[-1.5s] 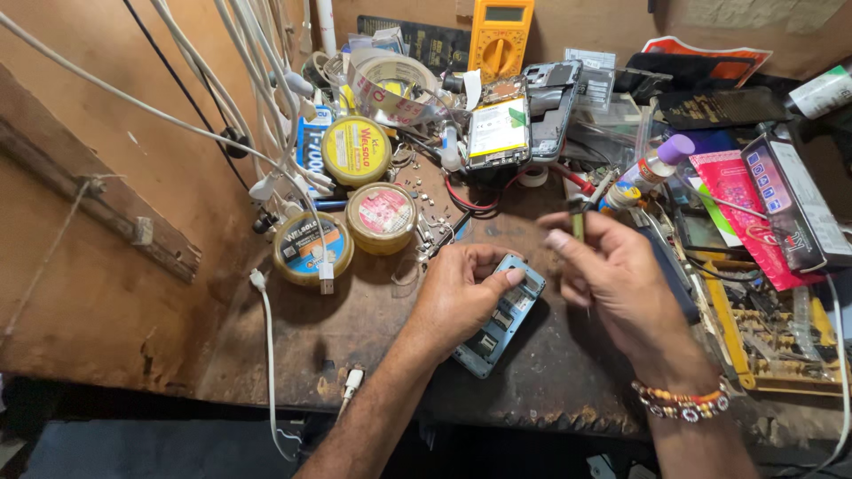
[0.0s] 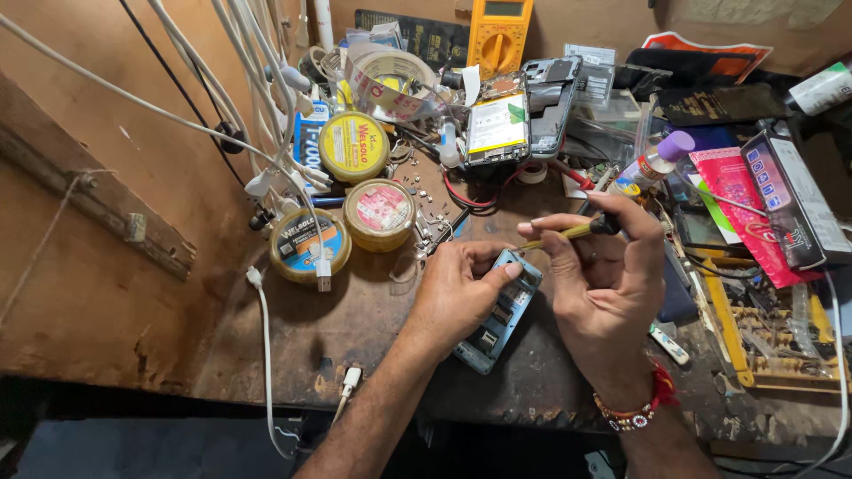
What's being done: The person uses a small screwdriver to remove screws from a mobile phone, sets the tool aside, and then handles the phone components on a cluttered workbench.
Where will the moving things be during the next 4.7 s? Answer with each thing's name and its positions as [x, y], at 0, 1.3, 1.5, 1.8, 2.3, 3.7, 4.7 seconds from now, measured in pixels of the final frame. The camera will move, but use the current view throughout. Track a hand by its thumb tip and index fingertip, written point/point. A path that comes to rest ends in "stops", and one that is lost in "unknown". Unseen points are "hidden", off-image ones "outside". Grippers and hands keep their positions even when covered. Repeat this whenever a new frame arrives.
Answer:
light blue keypad phone: [498, 313] [499, 315] [497, 315] [499, 314] [498, 314] [502, 315] [528, 283]
small yellow screwdriver with black cap: [566, 234] [550, 224] [545, 223] [550, 222] [550, 219] [550, 217] [566, 191]
left hand: [519, 268]/[525, 258] [517, 273]/[523, 261] [515, 267]/[524, 260] [522, 266]/[528, 258] [518, 267]/[520, 261] [516, 267]/[518, 264] [536, 240]/[541, 231]
right hand: [546, 238]/[594, 193] [532, 237]/[552, 197] [519, 228]/[549, 194] [527, 231]/[557, 197] [519, 222]/[559, 192] [516, 230]/[559, 187] [534, 199]/[570, 167]

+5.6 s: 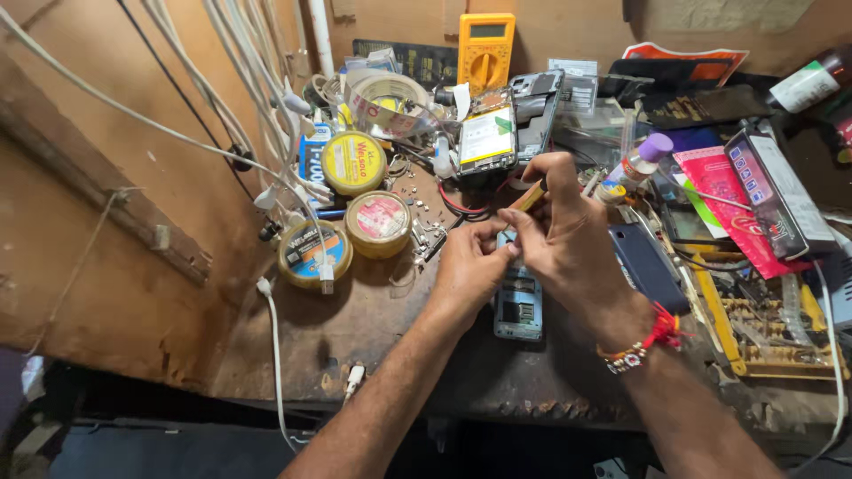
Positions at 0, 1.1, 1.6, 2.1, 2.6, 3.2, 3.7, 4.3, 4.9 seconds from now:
light blue keypad phone: [519, 286] [521, 300] [523, 303] [520, 291] stops
small yellow screwdriver with black cap: [527, 201] [429, 188] [423, 192] [585, 216] [560, 230] [564, 234] [597, 221] [589, 222] [583, 225]
left hand: [519, 245]/[521, 233] [509, 242]/[499, 227] [513, 245]/[499, 230] [527, 252]/[517, 223] [525, 257]/[526, 235] stops
right hand: [509, 209]/[533, 177] [430, 207]/[430, 196] [422, 210]/[436, 198] [558, 215]/[551, 218] [537, 234]/[530, 233] [538, 238]/[531, 234] [581, 216]/[570, 202] [563, 219]/[623, 176] [560, 220]/[612, 180]

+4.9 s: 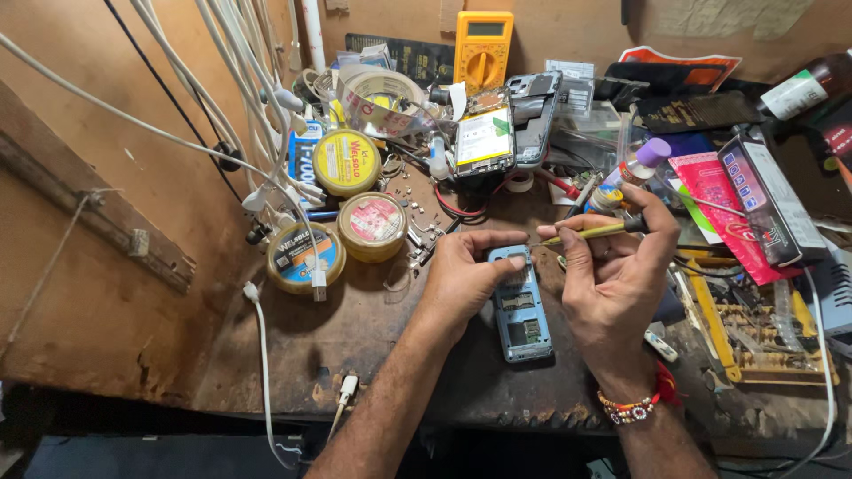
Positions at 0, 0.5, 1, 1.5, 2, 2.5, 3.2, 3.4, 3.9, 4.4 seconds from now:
small yellow screwdriver with black cap: [591, 233] [584, 235] [569, 223] [565, 224] [564, 218] [560, 217] [573, 220] [564, 219] [575, 217] [575, 218]
right hand: [567, 228]/[622, 187] [557, 232]/[606, 200] [545, 227]/[572, 189] [536, 228]/[567, 191] [544, 225]/[570, 188] [532, 226]/[564, 191] [537, 225]/[576, 185] [543, 228]/[573, 191] [543, 220]/[580, 191] [541, 219]/[581, 189]

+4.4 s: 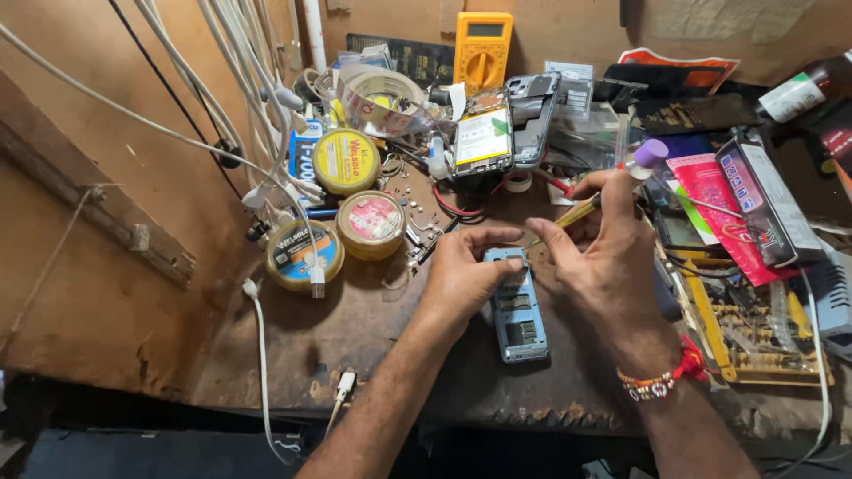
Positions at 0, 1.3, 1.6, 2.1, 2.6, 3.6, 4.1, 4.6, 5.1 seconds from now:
light blue keypad phone: [515, 305] [504, 276] [513, 305] [493, 287] [487, 286] [485, 289] [501, 267] [502, 310] [502, 308]
small yellow screwdriver with black cap: [571, 217] [652, 264] [638, 265] [559, 231] [439, 188] [558, 222] [575, 254] [572, 250] [567, 248]
left hand: [518, 265]/[520, 236] [490, 240]/[489, 212] [524, 316]/[508, 260] [516, 308]/[497, 261] [511, 308]/[490, 260] [505, 307]/[483, 255] [514, 299]/[496, 242] [524, 266]/[528, 261] [530, 265]/[528, 268]
right hand: [538, 218]/[578, 188] [629, 253]/[656, 225] [616, 254]/[616, 250] [526, 234]/[535, 224] [424, 208]/[428, 196] [532, 215]/[540, 228] [542, 247]/[539, 250] [540, 241]/[538, 242] [535, 248]/[531, 250]

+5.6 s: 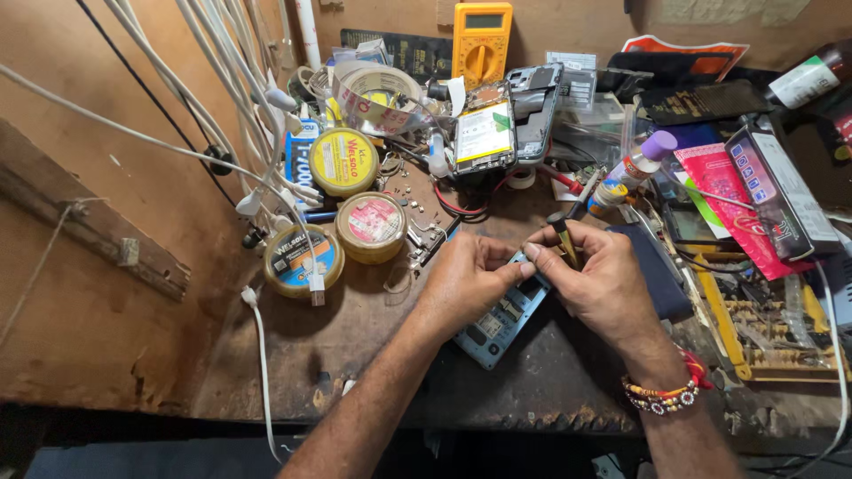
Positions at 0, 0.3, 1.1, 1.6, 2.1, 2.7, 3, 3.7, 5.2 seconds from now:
small yellow screwdriver with black cap: [567, 243] [573, 248] [598, 237] [592, 246] [592, 248] [590, 249] [588, 249] [603, 247] [554, 234]
right hand: [534, 251]/[531, 251] [540, 253]/[531, 249] [593, 234]/[607, 213] [581, 245]/[626, 207] [579, 245]/[625, 209] [578, 246]/[621, 210] [575, 247]/[617, 211] [595, 240]/[641, 218] [525, 234]/[556, 202]

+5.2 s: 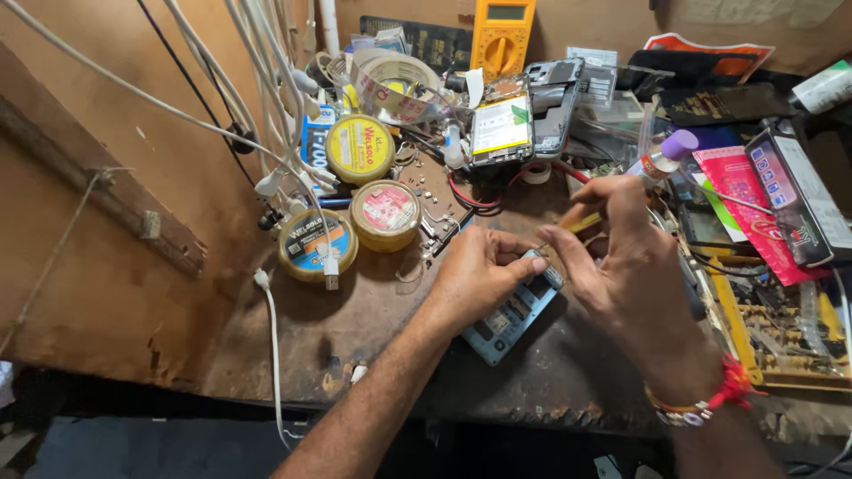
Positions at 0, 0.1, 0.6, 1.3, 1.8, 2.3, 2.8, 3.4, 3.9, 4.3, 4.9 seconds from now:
small yellow screwdriver with black cap: [579, 226] [578, 225] [581, 227] [586, 225] [578, 222] [582, 220] [589, 217] [579, 217] [630, 180] [437, 148] [409, 143]
left hand: [542, 265]/[541, 258] [540, 264]/[540, 257] [543, 264]/[544, 258] [543, 263]/[543, 257] [540, 263]/[542, 259] [540, 263]/[540, 256] [538, 261]/[541, 255] [537, 260]/[538, 250] [532, 255]/[534, 247] [526, 250]/[515, 240] [525, 257]/[514, 243]
right hand: [549, 225]/[584, 194] [558, 238]/[580, 194] [549, 222]/[589, 188] [553, 221]/[598, 183] [557, 232]/[583, 183] [561, 228]/[591, 192] [556, 220]/[594, 187] [556, 224]/[585, 189] [596, 172]/[614, 134] [421, 167]/[425, 160] [418, 160]/[412, 146]

